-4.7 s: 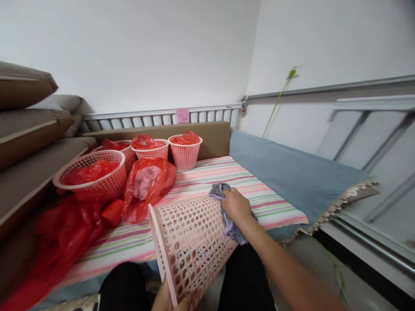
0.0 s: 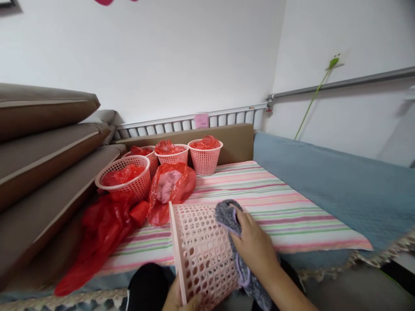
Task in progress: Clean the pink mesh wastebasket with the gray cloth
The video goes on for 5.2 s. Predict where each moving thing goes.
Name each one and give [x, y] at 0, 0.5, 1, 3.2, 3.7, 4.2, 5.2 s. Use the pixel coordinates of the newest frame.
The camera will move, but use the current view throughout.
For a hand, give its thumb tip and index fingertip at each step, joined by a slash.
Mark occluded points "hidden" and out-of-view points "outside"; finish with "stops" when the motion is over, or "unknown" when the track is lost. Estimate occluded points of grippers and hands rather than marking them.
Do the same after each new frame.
pink mesh wastebasket: hidden hidden [206, 253] hidden hidden [220, 264] hidden
gray cloth with purple trim: [237, 242] [183, 241] [240, 231] [250, 231] [185, 243] [261, 233] [265, 245]
right hand: [237, 228]/[234, 211] [181, 255]/[172, 235] [240, 218]/[235, 211] [244, 212]/[242, 208] [176, 249]/[175, 241] [255, 214]/[253, 207] [261, 223]/[257, 218]

